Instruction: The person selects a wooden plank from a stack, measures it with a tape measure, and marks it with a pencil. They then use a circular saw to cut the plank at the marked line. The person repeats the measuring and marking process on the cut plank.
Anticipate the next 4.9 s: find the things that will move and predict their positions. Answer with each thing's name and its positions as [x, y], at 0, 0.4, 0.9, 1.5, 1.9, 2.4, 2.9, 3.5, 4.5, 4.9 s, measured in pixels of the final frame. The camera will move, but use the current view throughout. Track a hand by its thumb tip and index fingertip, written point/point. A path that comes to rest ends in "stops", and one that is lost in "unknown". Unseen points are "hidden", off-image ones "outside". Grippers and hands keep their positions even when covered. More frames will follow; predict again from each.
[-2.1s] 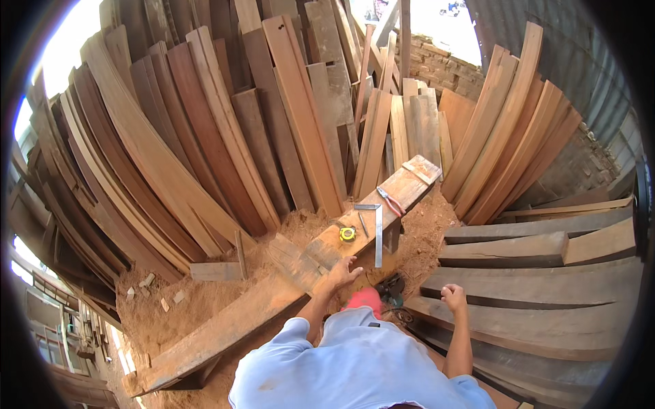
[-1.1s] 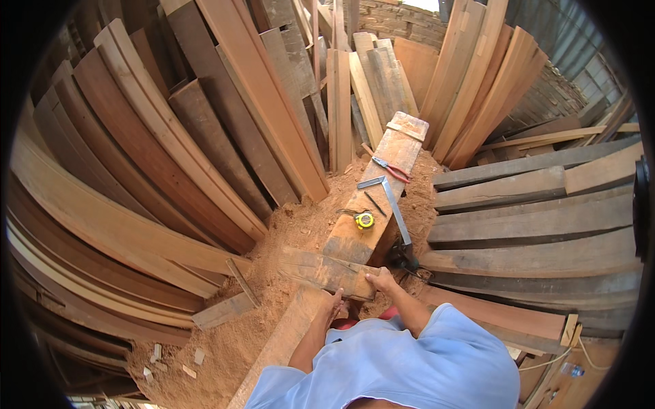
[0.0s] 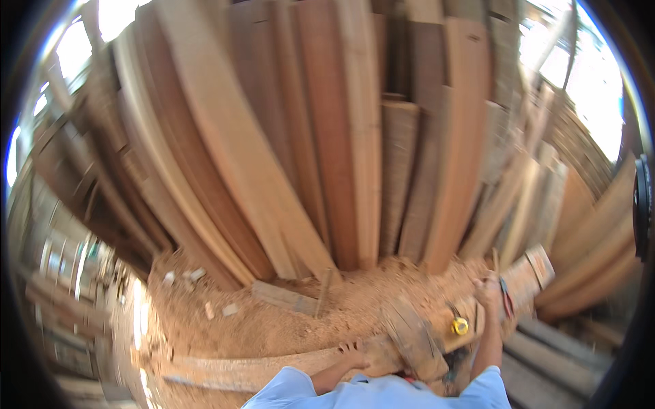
long reddish grooved plank: [463, 143] [463, 143] [465, 135] [469, 139] [431, 113] [299, 259] [289, 313] [307, 356] [324, 375] [338, 372]
left hand: [368, 365]/[357, 340] [368, 367]/[359, 343] [370, 374]/[356, 350] [361, 342]/[354, 341] [418, 195]/[395, 164] [331, 268]/[344, 242] [245, 334]/[242, 310] [220, 386]/[235, 367] [231, 380]/[248, 377] [242, 364]/[254, 366]
right hand: [476, 281]/[486, 271] [468, 176]/[485, 161] [456, 136]/[486, 121] [458, 139]/[493, 127] [431, 180]/[470, 158] [421, 276]/[423, 248] [390, 298]/[388, 289] [325, 348]/[326, 332] [312, 371]/[321, 360] [312, 358]/[322, 350]

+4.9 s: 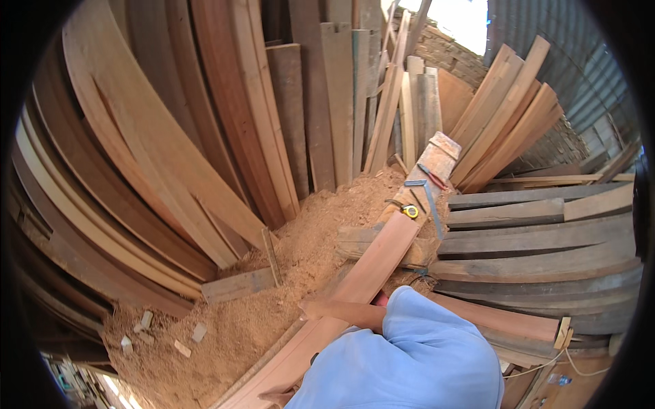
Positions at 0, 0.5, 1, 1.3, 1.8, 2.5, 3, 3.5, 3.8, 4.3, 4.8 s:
long reddish grooved plank: [333, 319] [341, 300] [340, 303] [341, 303] [340, 302] [323, 329] [303, 346] [300, 354] stops
left hand: [250, 377]/[259, 371] [244, 353]/[253, 351] [245, 357]/[254, 354] stops
right hand: [304, 320]/[306, 308] [360, 288]/[366, 261] [359, 287]/[366, 258] [359, 287]/[365, 258] [360, 288]/[365, 259] [362, 288]/[369, 258] [335, 301]/[334, 284] [336, 295]/[340, 281] stops

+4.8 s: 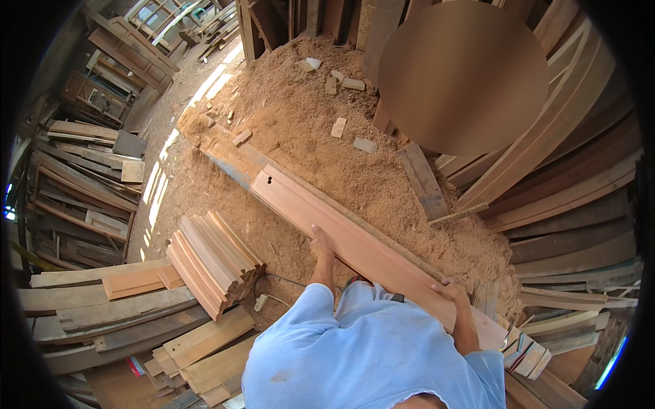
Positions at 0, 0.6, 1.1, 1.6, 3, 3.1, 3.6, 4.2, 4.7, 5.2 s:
long reddish grooved plank: [368, 252] [368, 254] [359, 250] [358, 237] [396, 260] [390, 246] [282, 108] hidden [595, 254] [574, 278]
left hand: [314, 224]/[321, 242] [315, 224]/[323, 237] [299, 230]/[319, 216] [274, 210]/[289, 191] [249, 214]/[263, 197] [229, 202]/[240, 180] unknown
right hand: [433, 288]/[443, 285] [430, 287]/[442, 289] [436, 309]/[457, 294] [444, 300]/[470, 287] [435, 274]/[456, 264] [440, 266]/[465, 253] [410, 222]/[442, 186] unknown

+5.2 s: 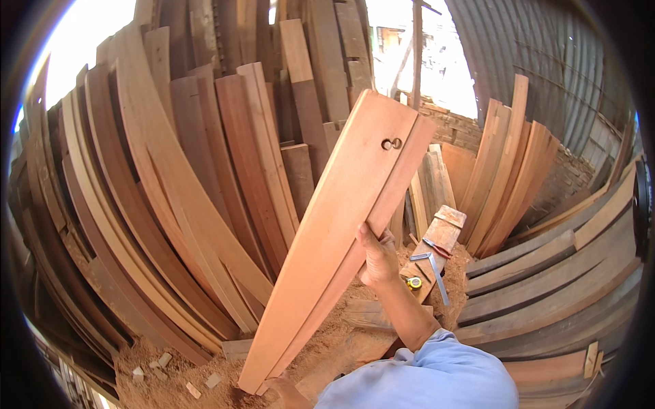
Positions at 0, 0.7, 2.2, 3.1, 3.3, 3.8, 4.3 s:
long reddish grooved plank: [330, 235] [339, 329] [337, 384] [336, 380] [336, 381] [336, 382] [327, 382]
left hand: [256, 376]/[266, 370] [252, 396]/[256, 398] outside outside outside outside outside
right hand: [362, 226]/[356, 214] [395, 281]/[391, 278] [384, 335]/[382, 337] [384, 334]/[380, 338] [382, 333]/[377, 339] [384, 336]/[383, 346] [383, 334]/[376, 346]

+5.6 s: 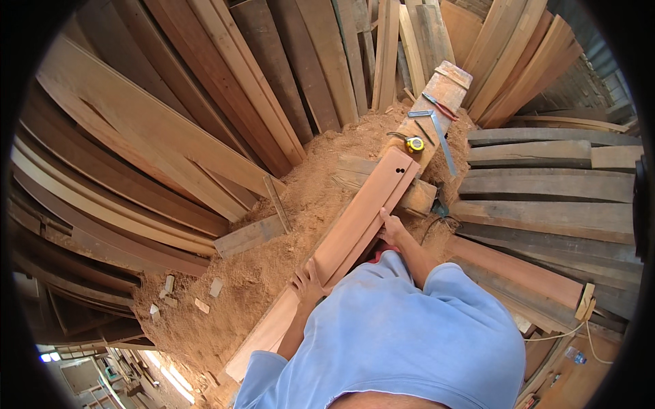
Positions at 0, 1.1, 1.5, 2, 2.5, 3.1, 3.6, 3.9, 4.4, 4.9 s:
long reddish grooved plank: [333, 256] [332, 258] [336, 259] [333, 269] [328, 275] stops
yellow tape measure: [414, 144] [414, 144] [414, 144] [414, 144] [414, 144] [415, 141] [387, 198] [360, 252] [366, 240] [325, 279]
dark pencil: [424, 133] [424, 133] [424, 133] [424, 133] [420, 131] [419, 163] [416, 205] [355, 249] [363, 228] [318, 277]
left hand: [334, 285]/[309, 260] [331, 288]/[312, 248] [340, 287]/[316, 252] [377, 262]/[372, 236] [378, 260]/[372, 237] [379, 255]/[374, 238] [373, 226]/[372, 226] [355, 256]/[360, 257] [274, 344]/[275, 341] [299, 301]/[302, 296]
right hand: [382, 207]/[375, 214] [376, 206]/[384, 215] [390, 208]/[392, 216] [427, 143]/[432, 142] [425, 144]/[427, 142] [415, 157]/[414, 142] [385, 203]/[381, 207] [359, 263]/[356, 254] [379, 233]/[369, 232] [332, 277]/[323, 270]

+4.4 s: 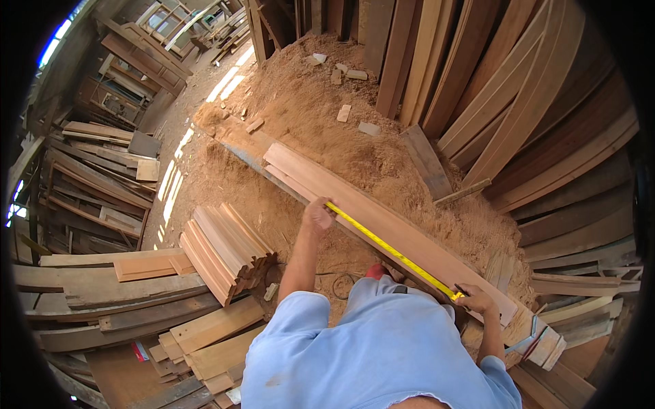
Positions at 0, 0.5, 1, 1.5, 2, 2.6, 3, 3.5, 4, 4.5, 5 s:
yellow tape measure: [460, 298] [414, 255] [439, 274] [502, 322] [512, 325] stops
dark pencil: [463, 289] [415, 248] [441, 268] [504, 312] [515, 317] [530, 323] [516, 335] [504, 336] stops
left hand: [326, 200]/[329, 200] [378, 224]/[383, 226] [338, 192]/[341, 196] [408, 237]/[396, 222] [457, 316]/[480, 303] [457, 312]/[479, 303] [466, 315]/[484, 308] stops
right hand: [455, 303]/[452, 292] [413, 261]/[416, 249] [435, 279]/[439, 266] [492, 327]/[502, 317] [506, 332]/[510, 325] [528, 318]/[524, 320] [515, 327]/[515, 326] [498, 327]/[499, 324] stops

